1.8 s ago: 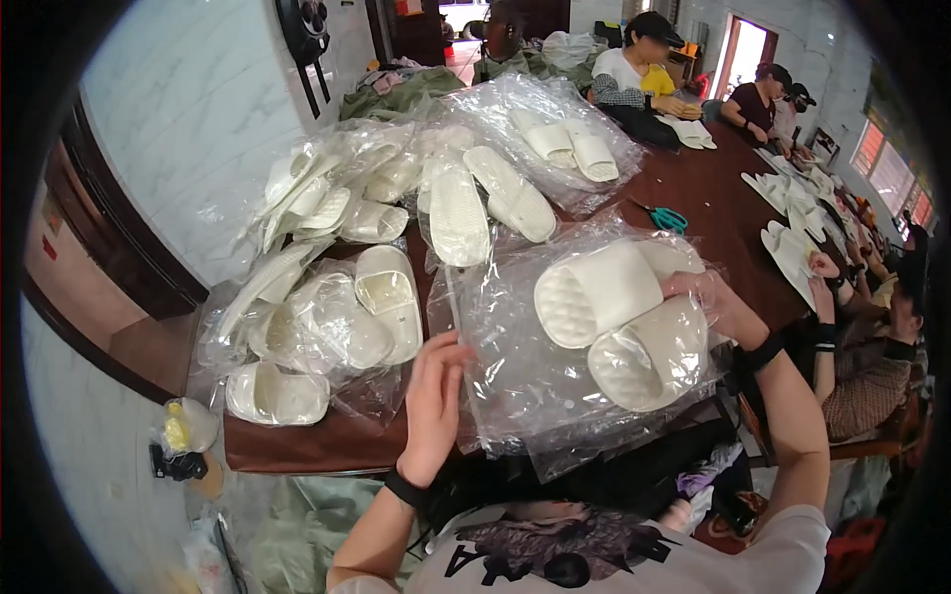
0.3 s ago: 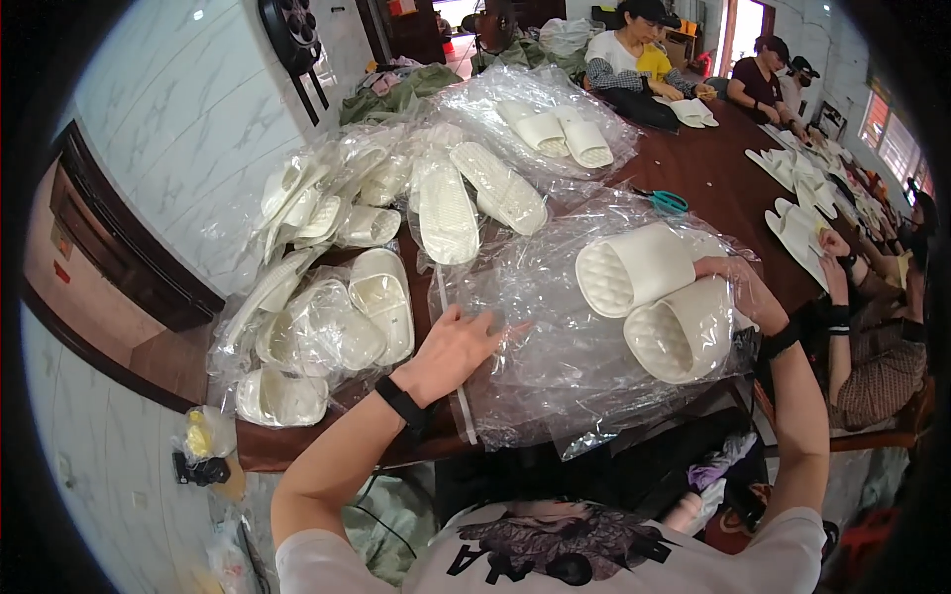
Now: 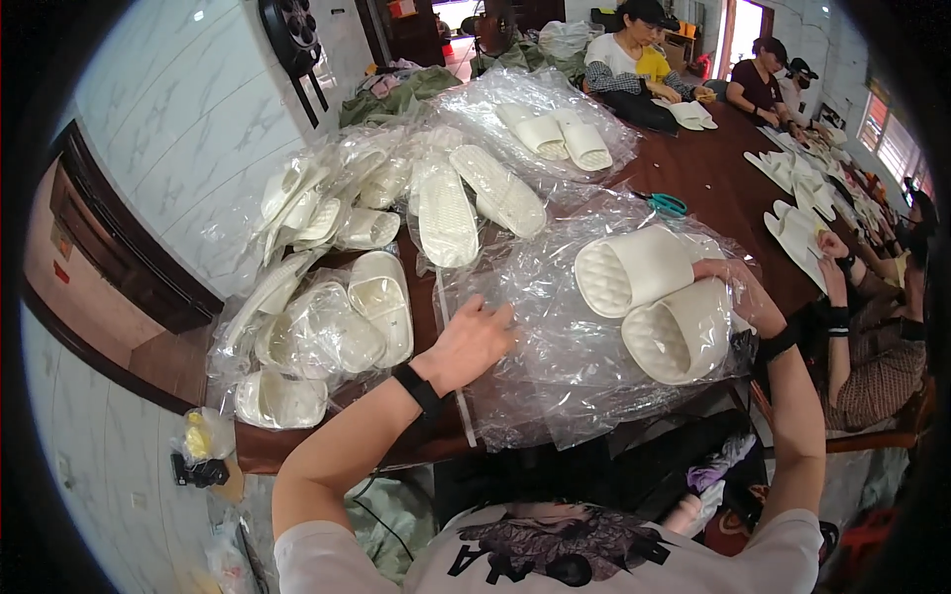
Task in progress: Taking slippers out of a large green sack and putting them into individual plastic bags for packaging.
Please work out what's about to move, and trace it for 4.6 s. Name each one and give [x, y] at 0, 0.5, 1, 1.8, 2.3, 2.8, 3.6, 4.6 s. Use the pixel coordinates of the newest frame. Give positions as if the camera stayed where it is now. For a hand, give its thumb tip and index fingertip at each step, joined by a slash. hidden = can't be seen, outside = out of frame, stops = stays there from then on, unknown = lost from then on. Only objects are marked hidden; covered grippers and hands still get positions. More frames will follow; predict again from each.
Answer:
pair of white slippers: [658, 300] [622, 319] [655, 321] [737, 218] stops
clear plastic bag: [580, 330] [549, 338] [557, 332] [559, 331] [558, 328] [558, 328] [558, 328] hidden
pair of white slippers: [348, 318] [348, 318] [348, 318] [348, 318] [351, 321] [370, 331] [353, 370] [334, 275]
clear plastic bag: [342, 331] [342, 331] [342, 331] [342, 331] [347, 343] [356, 324] [350, 380] [358, 304]
left hand: [496, 340]/[513, 333] [436, 357]/[446, 335] [499, 382]/[501, 323] [498, 373]/[494, 316] [318, 312]/[309, 299] [276, 253]/[278, 240] [309, 379]/[294, 338] [423, 504]/[440, 471]
right hand: [722, 289]/[692, 280] [657, 309]/[639, 296] [681, 306]/[667, 303] [625, 336]/[601, 299] [623, 335]/[602, 297] [629, 326]/[615, 289] [500, 440]/[455, 403] [404, 248]/[387, 236]

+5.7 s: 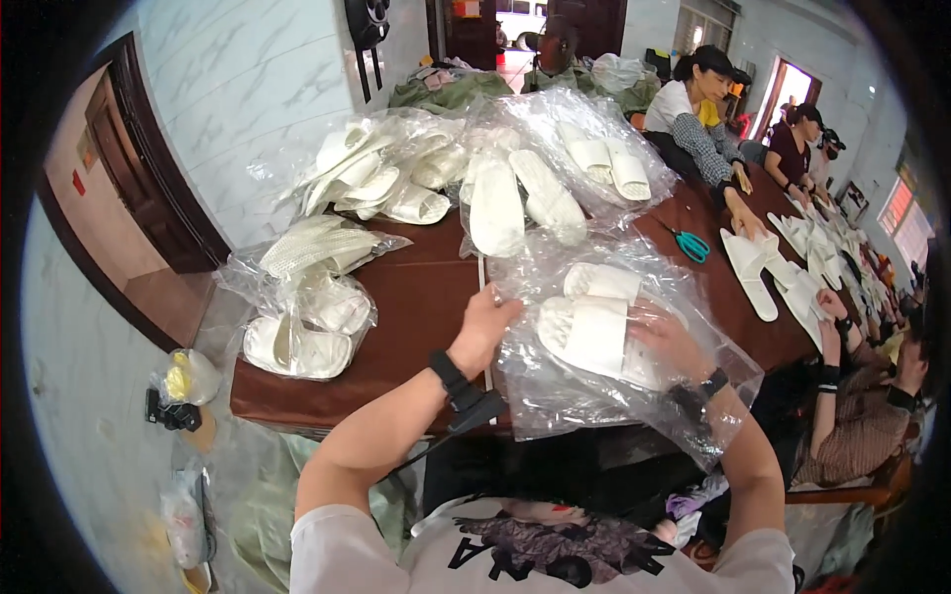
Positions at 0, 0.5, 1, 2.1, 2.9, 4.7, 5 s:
pair of white slippers: [602, 324] [526, 323] [495, 311] [601, 316] [741, 277] stops
clear plastic bag: [617, 342] [539, 332] [523, 320] [511, 334] [518, 331] [507, 333] hidden
white slippers in clear bag: [308, 330] [308, 330] [308, 330] [308, 330] [308, 330] [354, 251] [501, 325]
left hand: [519, 299]/[522, 287] [414, 294]/[402, 263] [426, 285]/[430, 280] [443, 365]/[443, 314] [459, 355]/[465, 303] [232, 112]/[285, 94] [610, 419]/[624, 388]
right hand: [631, 334]/[622, 318] [543, 333]/[528, 328] [526, 324]/[514, 320] [615, 323]/[613, 316] [532, 345]/[519, 300] [578, 379]/[575, 347] [581, 378]/[578, 348]

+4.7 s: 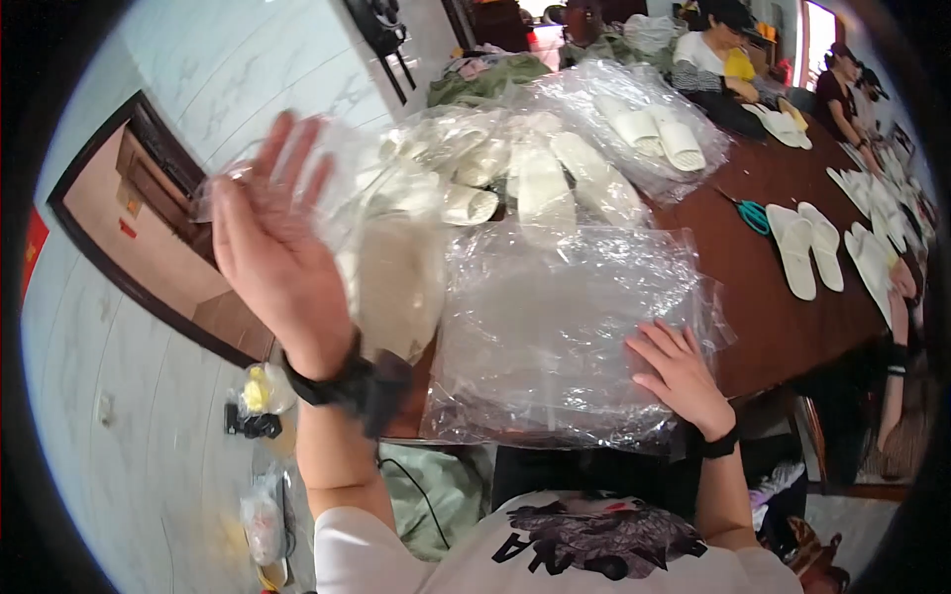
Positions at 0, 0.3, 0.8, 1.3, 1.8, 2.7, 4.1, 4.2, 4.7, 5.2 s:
white slippers in clear bag: [389, 275] [540, 347] [545, 345] [552, 355] [552, 355] [552, 355] [511, 345] [512, 345] [516, 343] [507, 345]
left hand: [218, 184]/[265, 151] [659, 442]/[677, 406] [623, 501]/[638, 496] [632, 578]/[638, 581] [631, 593]/[645, 593] outside [454, 378]/[449, 354] stops
right hand: [639, 380]/[636, 344] [642, 379]/[639, 345] [708, 344]/[700, 321] [731, 383]/[729, 366] [726, 381]/[726, 364] [735, 382]/[735, 363] [657, 334]/[640, 322] [671, 292]/[661, 288] [677, 329]/[679, 320] [657, 335]/[637, 315]

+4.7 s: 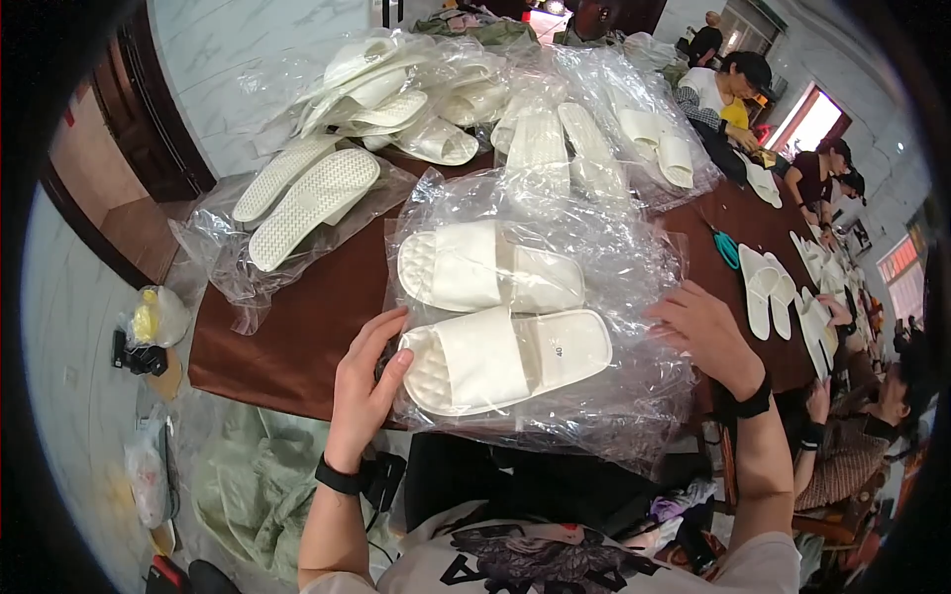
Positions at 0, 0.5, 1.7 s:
white slippers in clear bag: [498, 316] [492, 317] [478, 321]
right hand: [659, 335]/[662, 326] [654, 338]/[628, 311] [530, 357]/[507, 337]

